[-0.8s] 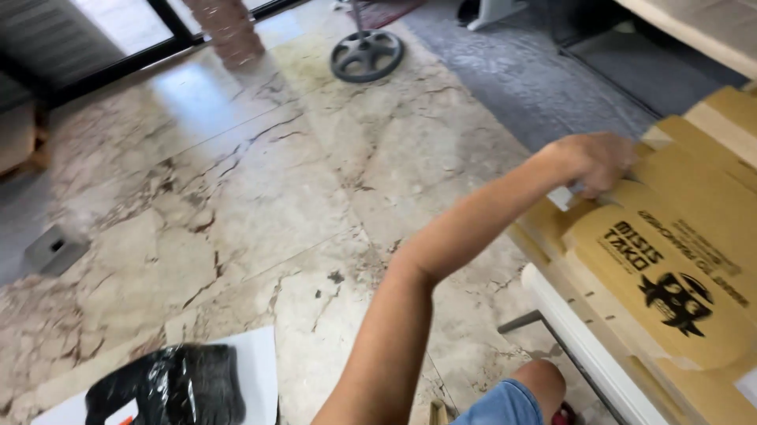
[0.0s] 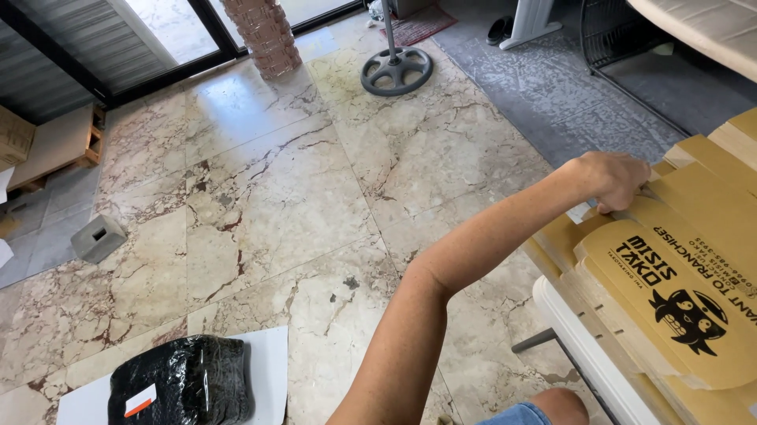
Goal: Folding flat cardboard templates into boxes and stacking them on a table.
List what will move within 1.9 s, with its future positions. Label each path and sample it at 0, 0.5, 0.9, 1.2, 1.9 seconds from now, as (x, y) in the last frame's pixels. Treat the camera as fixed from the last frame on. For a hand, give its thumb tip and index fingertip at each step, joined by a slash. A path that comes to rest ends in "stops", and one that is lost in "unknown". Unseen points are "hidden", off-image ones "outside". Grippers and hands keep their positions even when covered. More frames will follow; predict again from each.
printed brown cardboard box template: (710, 264) (708, 276) (713, 264) (730, 283) (706, 267)
left hand: (601, 212)/(633, 192) (602, 210)/(617, 195) (606, 205)/(624, 202) (613, 222)/(632, 196) (609, 205)/(628, 194)

